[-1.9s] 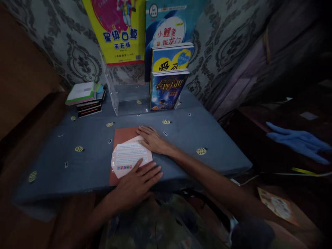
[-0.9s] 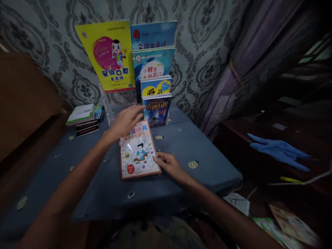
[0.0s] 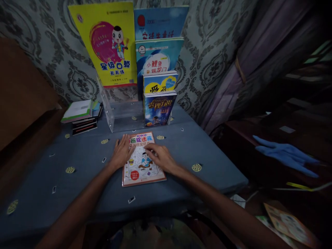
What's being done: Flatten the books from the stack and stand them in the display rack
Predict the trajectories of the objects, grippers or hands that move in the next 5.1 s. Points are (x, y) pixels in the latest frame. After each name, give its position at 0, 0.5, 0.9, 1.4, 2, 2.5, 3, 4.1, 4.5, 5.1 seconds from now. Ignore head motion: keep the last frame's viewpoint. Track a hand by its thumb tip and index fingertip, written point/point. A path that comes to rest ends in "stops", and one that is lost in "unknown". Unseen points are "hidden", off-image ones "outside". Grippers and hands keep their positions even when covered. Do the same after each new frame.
left hand: (133, 146)/(130, 136) (134, 148)/(129, 135) (135, 148)/(132, 137) (150, 150)/(150, 137) (157, 163)/(162, 152) (160, 185)/(168, 174) (175, 209)/(168, 180) (139, 183)/(133, 161) (135, 152)/(131, 143) (145, 143)/(138, 136)
right hand: (146, 151)/(142, 150) (136, 145)/(129, 138) (149, 139)/(143, 134) (151, 129)/(146, 129) (150, 130)/(145, 133) (150, 131)/(145, 133) (149, 133)/(146, 136) (149, 136)/(144, 136) (149, 136)/(143, 136) (153, 129)/(151, 134)

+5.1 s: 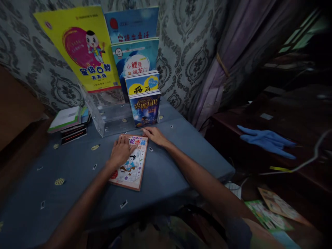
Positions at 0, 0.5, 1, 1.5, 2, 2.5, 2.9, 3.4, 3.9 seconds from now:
orange-bordered picture book: (129, 162) (123, 166) (123, 166) (122, 165) (128, 156) (128, 154) (128, 154) (129, 157) (129, 158)
left hand: (136, 145)/(129, 138) (149, 153)/(144, 147) (145, 149)/(143, 150) (148, 151)/(144, 150) (140, 143)/(139, 139) (144, 177)/(144, 161) (141, 173)/(145, 168) (139, 174)/(146, 167) (138, 144)/(142, 137)
right hand: (142, 130)/(141, 135) (143, 131)/(142, 136) (146, 126)/(143, 132) (141, 137)/(142, 144) (141, 132)/(139, 135) (137, 141)/(134, 137) (136, 154)/(133, 142) (141, 171)/(137, 147) (142, 175)/(139, 144)

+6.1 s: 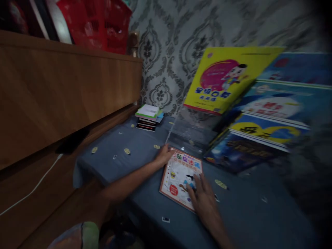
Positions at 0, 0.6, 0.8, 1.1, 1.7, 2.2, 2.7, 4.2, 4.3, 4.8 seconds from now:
orange-bordered picture book: (181, 179) (183, 178) (188, 171) (187, 171) (213, 99) (212, 93) (211, 86) (206, 103) stops
left hand: (178, 151)/(176, 147) (183, 147)/(185, 153) (185, 141)/(186, 140) (181, 159)/(182, 149) (192, 100)/(201, 92) unknown
right hand: (188, 184)/(191, 176) (199, 180)/(200, 168) (211, 173)/(215, 159) (213, 181)/(213, 166) (250, 108)/(243, 108) (240, 96)/(237, 97) (231, 96)/(237, 83) (211, 118)/(212, 107) (210, 119)/(211, 108) (205, 131)/(204, 120)

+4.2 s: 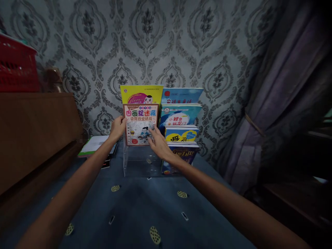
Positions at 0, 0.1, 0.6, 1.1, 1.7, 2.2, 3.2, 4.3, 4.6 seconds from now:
thin white booklet: (94, 144) (94, 144) (94, 144) (94, 144) (95, 144) (97, 143) (93, 173) (114, 225) (126, 219)
left hand: (126, 119)/(127, 121) (126, 118)/(127, 122) (126, 119)/(126, 123) (127, 120)/(127, 122) (107, 142)/(107, 139) (100, 155)/(102, 144) (97, 189)/(100, 188) (103, 198)/(105, 197) (107, 205)/(110, 204)
right hand: (149, 138)/(146, 128) (149, 139)/(146, 129) (149, 151)/(145, 141) (150, 160)/(146, 152) (147, 197)/(140, 187) (146, 204)/(139, 196) (144, 204)/(138, 196) outside/(116, 239) (147, 247)/(140, 227)

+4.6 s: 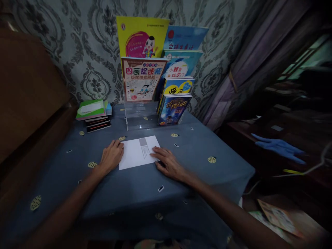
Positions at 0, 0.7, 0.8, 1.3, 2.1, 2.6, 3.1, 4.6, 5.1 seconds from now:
thin white booklet: (139, 152) (139, 153) (139, 153) (139, 152) (141, 151) (140, 152) (141, 151) (137, 149) (146, 148)
left hand: (122, 148)/(123, 148) (127, 149)/(130, 145) (127, 149)/(130, 144) (126, 149)/(130, 144) (126, 150)/(129, 144) (131, 148)/(134, 143) (145, 145)/(148, 139) (145, 154)/(143, 142) (136, 154)/(135, 148)
right hand: (156, 162)/(150, 155) (150, 159)/(145, 154) (144, 155)/(139, 150) (140, 148)/(141, 140) (152, 146)/(151, 139) (152, 146)/(152, 138) (151, 146)/(149, 138) (156, 144)/(150, 137) (153, 141)/(149, 137)

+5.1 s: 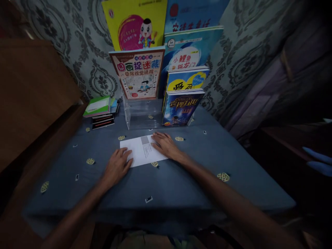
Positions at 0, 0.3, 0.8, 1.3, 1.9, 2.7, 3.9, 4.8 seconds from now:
thin white booklet: (143, 150) (140, 151) (142, 149) (141, 150) (139, 156) (139, 174) (144, 128) (146, 127)
left hand: (130, 156)/(131, 149) (130, 149)/(130, 139) (139, 173)/(143, 156) (138, 170)/(142, 154) (136, 149)/(135, 142) (135, 152)/(136, 153) (135, 133)/(135, 134) (133, 131)/(137, 127)
right hand: (152, 144)/(149, 138) (151, 143)/(149, 136) (144, 150)/(140, 142) (154, 149)/(150, 142) (150, 172)/(147, 158) (154, 193)/(143, 168) (159, 138)/(156, 140) (156, 128)/(150, 129)

